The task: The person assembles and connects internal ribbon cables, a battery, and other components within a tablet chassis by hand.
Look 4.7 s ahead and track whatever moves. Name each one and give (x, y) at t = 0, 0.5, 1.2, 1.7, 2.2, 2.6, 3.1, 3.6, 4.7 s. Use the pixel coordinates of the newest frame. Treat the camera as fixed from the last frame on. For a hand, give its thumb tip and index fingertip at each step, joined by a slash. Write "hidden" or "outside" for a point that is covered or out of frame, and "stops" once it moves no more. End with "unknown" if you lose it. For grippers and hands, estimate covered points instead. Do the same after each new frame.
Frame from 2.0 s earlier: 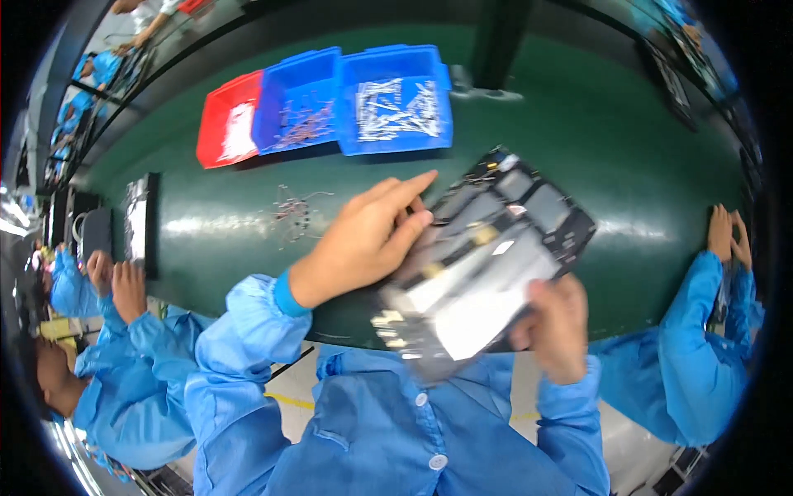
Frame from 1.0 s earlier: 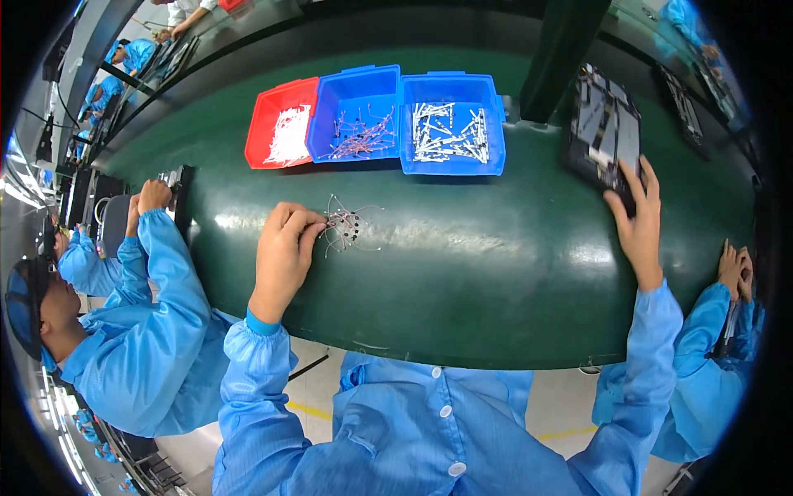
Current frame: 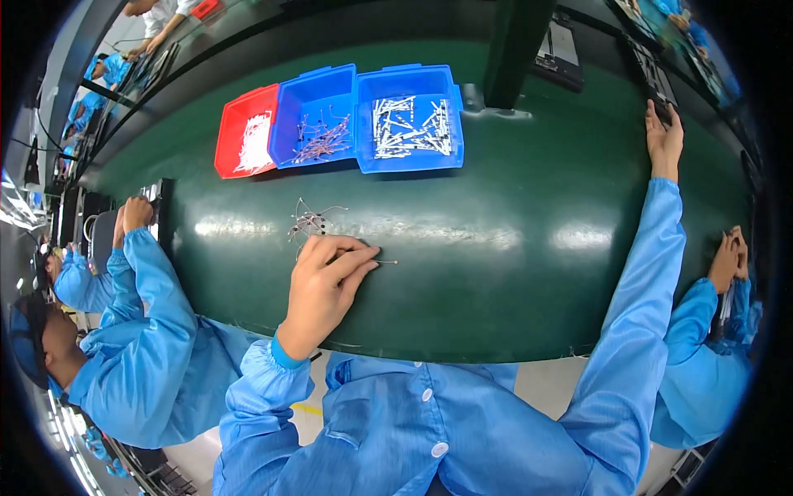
open black tablet chassis: (650, 77) (655, 81) (561, 275) (543, 288) (474, 316) stops
small component with thin wire leads: (384, 262) (393, 274) (447, 302) (526, 272) (459, 318) (416, 291) (422, 291) (428, 268) (424, 272)
left hand: (369, 266)/(375, 251) (382, 277)/(385, 274) (447, 285)/(453, 275) (523, 270)/(523, 261) (453, 315)/(455, 302) (411, 296)/(408, 286) (407, 291)/(406, 276) (418, 270)/(416, 265) (413, 270)/(408, 270)
right hand: (668, 106)/(661, 105) (658, 93)/(643, 95) (522, 364)/(485, 377) (581, 214)/(584, 187) (516, 243)/(528, 218) (419, 325)/(421, 288) (437, 304)/(440, 296) (443, 282)/(445, 275) (439, 291)/(441, 286)

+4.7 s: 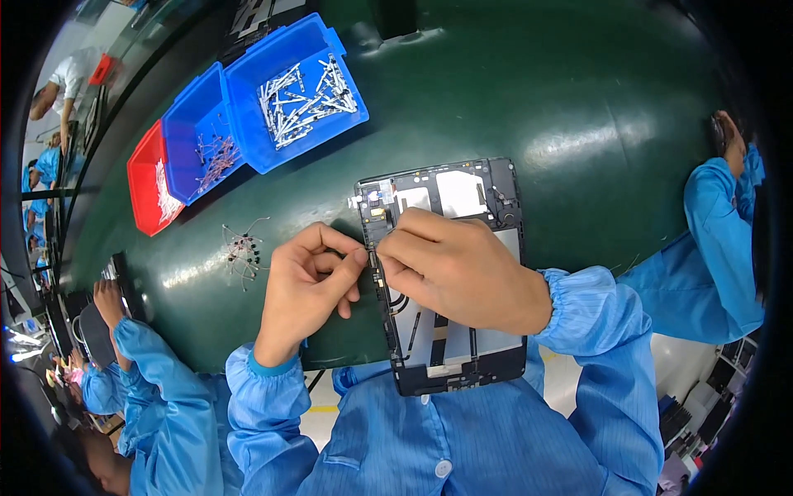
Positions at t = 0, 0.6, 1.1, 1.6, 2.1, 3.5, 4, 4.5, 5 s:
small component with thin wire leads: (373, 253) (373, 252) (382, 246) (403, 228) hidden hidden hidden hidden hidden
thin white button flex strip: hidden hidden hidden hidden hidden (331, 205) (313, 187) (325, 225) (436, 160)
left hand: (362, 254)/(358, 255) (364, 256)/(358, 256) (370, 254)/(361, 247) (388, 247)/(378, 235) (293, 204)/(294, 205) (303, 205)/(316, 199) (300, 212)/(313, 205) (303, 214)/(317, 212) (156, 203)/(155, 197)
right hand: (397, 270)/(396, 264) (398, 271)/(399, 265) (411, 259)/(415, 252) (381, 154)/(387, 144) (310, 94)/(314, 91) (327, 72)/(324, 67) (317, 205)/(322, 197) (344, 222)/(340, 215) (446, 158)/(449, 156)

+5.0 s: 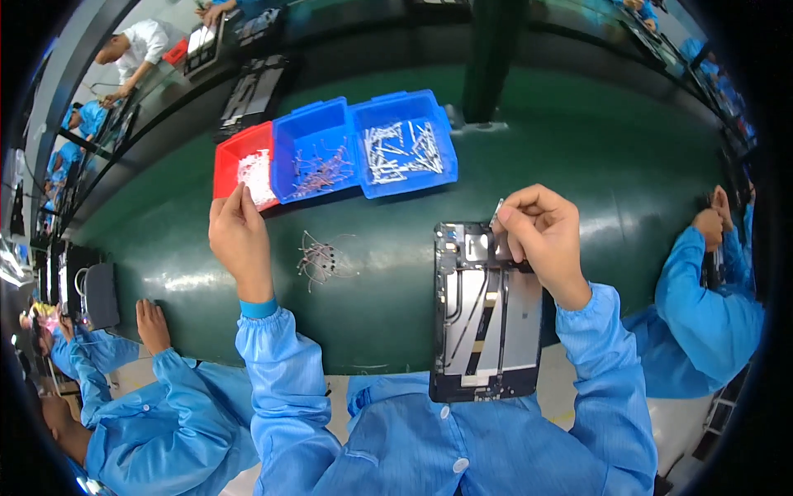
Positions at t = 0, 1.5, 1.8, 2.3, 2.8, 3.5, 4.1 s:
open black tablet chassis: (487, 312) (474, 154) (481, 156) (488, 160) (484, 161) (485, 158) (493, 161)
thin white button flex strip: (497, 213) (559, 203) (558, 205) (560, 215) stops
left hand: (245, 190)/(242, 185) (498, 217)/(499, 194) (501, 222)/(498, 198) (506, 227)/(501, 201) (505, 228)/(501, 204) (501, 227)/(499, 198) (504, 229)/(502, 188)
right hand: (504, 212)/(505, 212) (568, 199)/(568, 204) (564, 204)/(566, 203) (566, 215)/(573, 219) (565, 214)/(568, 211) (569, 208)/(565, 154) (559, 251)/(566, 167)

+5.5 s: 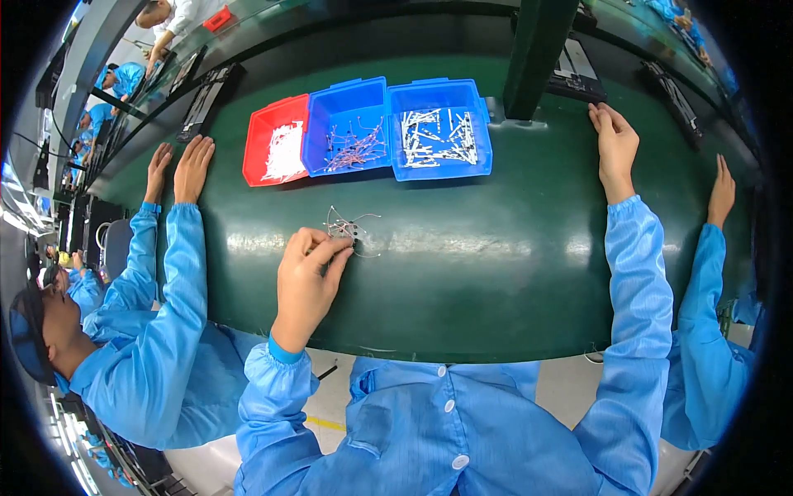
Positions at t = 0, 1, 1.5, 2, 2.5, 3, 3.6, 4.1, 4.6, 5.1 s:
open black tablet chassis: (673, 102) (673, 102) (673, 102) (673, 102) (673, 102) (673, 102) (635, 75) (612, 66) (562, 262) (546, 273)
small component with thin wire leads: (359, 250) (489, 232) (491, 222) (500, 226) (499, 232) (499, 232) (509, 249) (509, 248) (523, 255) (531, 242)
left hand: (344, 251)/(346, 239) (481, 233)/(477, 232) (472, 221)/(468, 219) (494, 232)/(497, 221) (489, 235)/(495, 224) (477, 223)/(476, 217) (499, 238)/(496, 238) (501, 236)/(498, 234) (513, 254)/(515, 247) (531, 245)/(526, 239)
right hand: (604, 108)/(599, 104) (507, 239)/(510, 232) (513, 226)/(521, 214) (509, 236)/(516, 228) (506, 241)/(510, 237) (527, 243)/(529, 237) (656, 110)/(662, 120) (626, 90)/(627, 107) (529, 378)/(510, 377) (580, 206)/(585, 189)

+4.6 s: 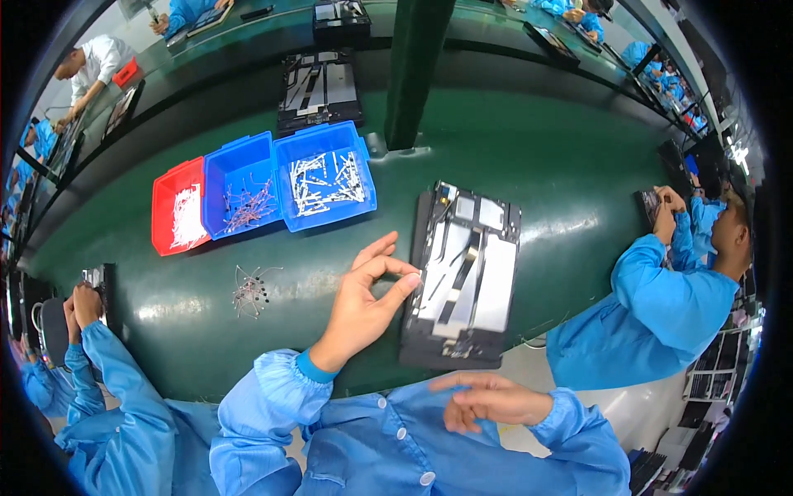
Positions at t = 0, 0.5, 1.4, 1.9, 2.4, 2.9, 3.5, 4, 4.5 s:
open black tablet chassis: (462, 275) (449, 289) (429, 326) stops
small component with thin wire leads: (423, 278) (428, 264) (374, 309) (385, 291) (378, 293) (377, 295) (378, 297) (378, 297) (391, 292)
left hand: (413, 280)/(414, 273) (428, 267)/(423, 262) (368, 313)/(364, 304) (361, 294)/(357, 278) (370, 293)/(365, 295) (370, 296)/(364, 297) (366, 297)/(362, 296) (367, 300)/(362, 295) (383, 296)/(373, 289)
right hand: (463, 386)/(445, 391) (471, 219)/(474, 201) (387, 324)/(383, 307) (401, 296)/(399, 290) (397, 305)/(398, 298) (398, 303)/(400, 297) (398, 305)/(404, 301) (402, 303)/(403, 299) (410, 271)/(415, 266)

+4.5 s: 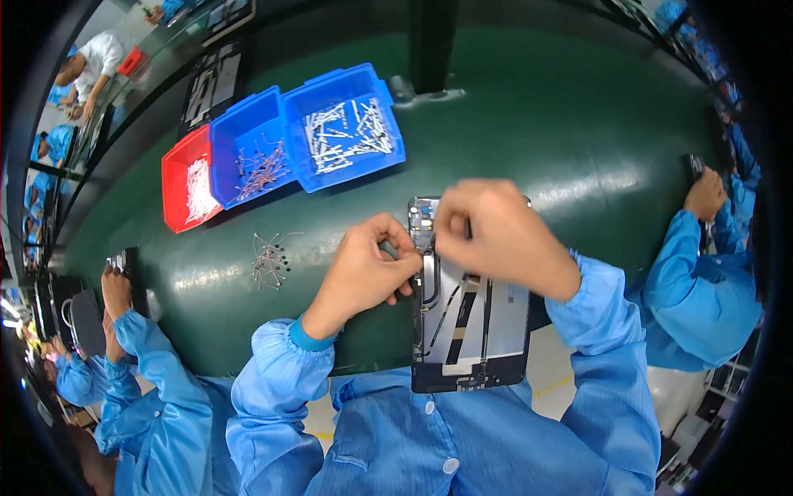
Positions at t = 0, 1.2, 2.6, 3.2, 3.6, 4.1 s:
open black tablet chassis: (471, 295) (471, 295) (471, 295) (471, 298) (466, 148) (426, 135)
small component with thin wire leads: (426, 253) hidden hidden hidden (483, 217) hidden
thin white button flex strip: hidden (343, 128) (462, 178) (499, 252) (614, 209) (504, 214)
left hand: (416, 258)/(406, 250) (357, 199)/(354, 203) (178, 203)/(177, 198) (451, 296)/(444, 278) (484, 240)/(478, 215) (452, 204)/(448, 187)
right hand: (447, 232)/(453, 226) (353, 133)/(350, 123) (470, 173)/(472, 175) (506, 250)/(508, 250) (623, 194)/(616, 197) (515, 213)/(520, 206)

